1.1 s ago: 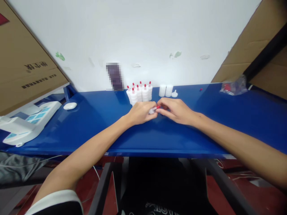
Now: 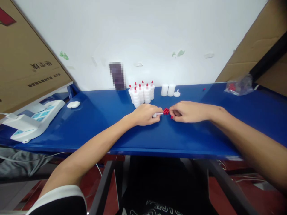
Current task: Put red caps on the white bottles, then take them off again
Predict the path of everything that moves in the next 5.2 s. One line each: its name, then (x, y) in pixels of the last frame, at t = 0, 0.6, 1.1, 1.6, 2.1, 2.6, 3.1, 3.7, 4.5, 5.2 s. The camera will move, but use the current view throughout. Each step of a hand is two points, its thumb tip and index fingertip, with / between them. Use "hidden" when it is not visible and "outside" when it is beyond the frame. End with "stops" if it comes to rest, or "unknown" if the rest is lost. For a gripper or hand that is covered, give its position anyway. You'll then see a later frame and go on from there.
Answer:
white nozzle top: (157, 115) (156, 116) (156, 116) (156, 112) (180, 88) (178, 91) stops
small red cap: (172, 118) (168, 114) (167, 114) hidden hidden hidden hidden hidden hidden hidden
small red cap: hidden hidden hidden hidden hidden (157, 100) (160, 104) (163, 106) (171, 112) (171, 112)
left hand: (159, 116)/(161, 116) (158, 118)/(162, 117) (158, 117)/(161, 116) (160, 114)/(163, 103) (155, 104)/(151, 111) (154, 102)/(157, 103) (158, 110)/(160, 104) (160, 110)/(161, 109) (156, 114)/(159, 110) (156, 115)/(158, 112)
right hand: (175, 119)/(179, 120) (169, 116)/(178, 116) (166, 116)/(178, 116) (162, 113)/(168, 115) (185, 86)/(184, 86) (182, 88)/(180, 87) (166, 103)/(165, 103) (162, 107)/(167, 110) (172, 114)/(176, 114) (171, 114)/(176, 115)

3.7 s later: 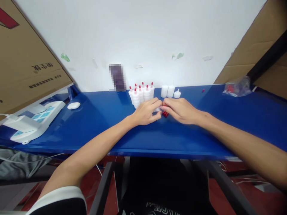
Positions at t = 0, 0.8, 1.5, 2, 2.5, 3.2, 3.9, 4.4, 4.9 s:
small red cap: (162, 107) (171, 113) (171, 113) (172, 107) (172, 115) (170, 117) (170, 118) (169, 117) (168, 117)
left hand: (160, 111)/(161, 110) (156, 115)/(159, 112) (156, 116)/(158, 113) (156, 116)/(158, 112) (156, 116)/(158, 113) (156, 116)/(158, 113) (156, 116)/(159, 113) (156, 116)/(159, 113) (161, 115)/(164, 105)
right hand: (162, 108)/(167, 111) (172, 115)/(176, 115) (171, 115)/(175, 116) (172, 108)/(174, 110) (173, 116)/(173, 117) (173, 119)/(172, 120) (171, 120)/(174, 120) (168, 119)/(175, 120) (165, 112)/(169, 115)

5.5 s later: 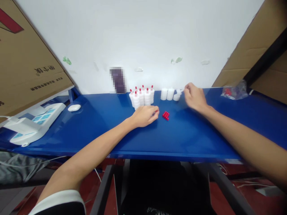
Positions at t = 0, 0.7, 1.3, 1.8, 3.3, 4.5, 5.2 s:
small red cap: (158, 112) (159, 111) (160, 111) (159, 112) (171, 117) (170, 117) hidden
left hand: (158, 113)/(157, 115) (158, 115)/(158, 116) (159, 114)/(161, 114) (158, 114)/(156, 113) (157, 119)/(158, 119) (157, 119)/(158, 119) (161, 115)/(161, 113)
right hand: (185, 89)/(182, 90) (181, 89)/(180, 89) (178, 91)/(178, 91) (157, 115)/(163, 118) (174, 119)/(176, 122) (171, 120)/(176, 122) (162, 117)/(166, 117)

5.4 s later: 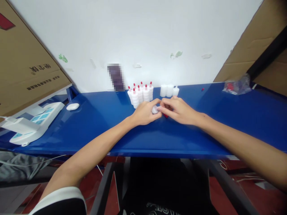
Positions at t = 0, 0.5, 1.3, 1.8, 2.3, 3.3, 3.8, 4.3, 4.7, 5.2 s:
white nozzle top: (155, 109) (181, 87) (177, 88) stops
white nozzle top: hidden hidden hidden (152, 108) (155, 109) (154, 120) stops
small red cap: hidden hidden hidden (158, 106) (163, 108) (172, 112) (172, 113) (170, 112) stops
left hand: (161, 112)/(161, 108) (155, 108)/(157, 108) (153, 108)/(151, 114) (158, 109)/(155, 108) (158, 109)/(155, 111) (156, 121)/(165, 121) (156, 123)/(166, 119) stops
right hand: (159, 109)/(163, 112) (185, 85)/(187, 90) (179, 85)/(181, 88) (155, 107)/(160, 110) (158, 107)/(165, 111) (173, 115)/(175, 115) (176, 115)/(175, 115) (174, 115)/(175, 115) stops

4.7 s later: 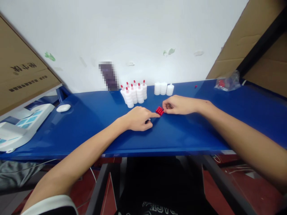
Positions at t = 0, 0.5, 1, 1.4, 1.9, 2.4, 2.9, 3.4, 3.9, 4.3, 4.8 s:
white nozzle top: (148, 121) (147, 121) (145, 118) (149, 111) (176, 76) (172, 83) (172, 83) stops
stack of white nozzle tops: hidden hidden (130, 100) (130, 100) (130, 100) (129, 100) (135, 108) (141, 104) (144, 111) (140, 109) (140, 108)
white nozzle top: hidden hidden hidden hidden hidden hidden (136, 100) (144, 102) (148, 110) (143, 107) (143, 107)
small red cap: hidden hidden hidden hidden (127, 89) (127, 89) (137, 94) (147, 101) (154, 104) (159, 107) (166, 111)
left hand: (149, 122)/(160, 117) (149, 122)/(161, 117) (147, 121)/(158, 117) (156, 114)/(160, 96) (121, 83)/(121, 85) (129, 90)/(128, 93) (138, 95)/(135, 100) (150, 104)/(148, 103) (149, 112)/(150, 110) (147, 110)/(147, 107) (146, 109)/(146, 107)
right hand: (167, 113)/(169, 113) (167, 112)/(169, 113) (167, 112)/(171, 113) (149, 110)/(157, 112) (180, 73)/(181, 78) (171, 81)/(172, 83) (173, 81)/(175, 84) (153, 97)/(157, 99) (152, 104)/(161, 110) (165, 107)/(173, 109) (165, 113)/(172, 113)

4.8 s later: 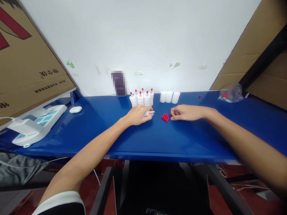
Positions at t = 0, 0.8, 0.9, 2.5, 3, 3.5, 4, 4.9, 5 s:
white nozzle top: (149, 113) (149, 113) (149, 113) (150, 113) (151, 114) (152, 115) (153, 112) (180, 102) (178, 104)
left hand: (152, 115)/(152, 113) (153, 115)/(152, 113) (153, 115)/(152, 113) (154, 116)/(151, 115) (154, 116)/(152, 115) (156, 117)/(155, 114) (160, 116)/(159, 112) (155, 114)/(153, 117) (155, 114)/(153, 117)

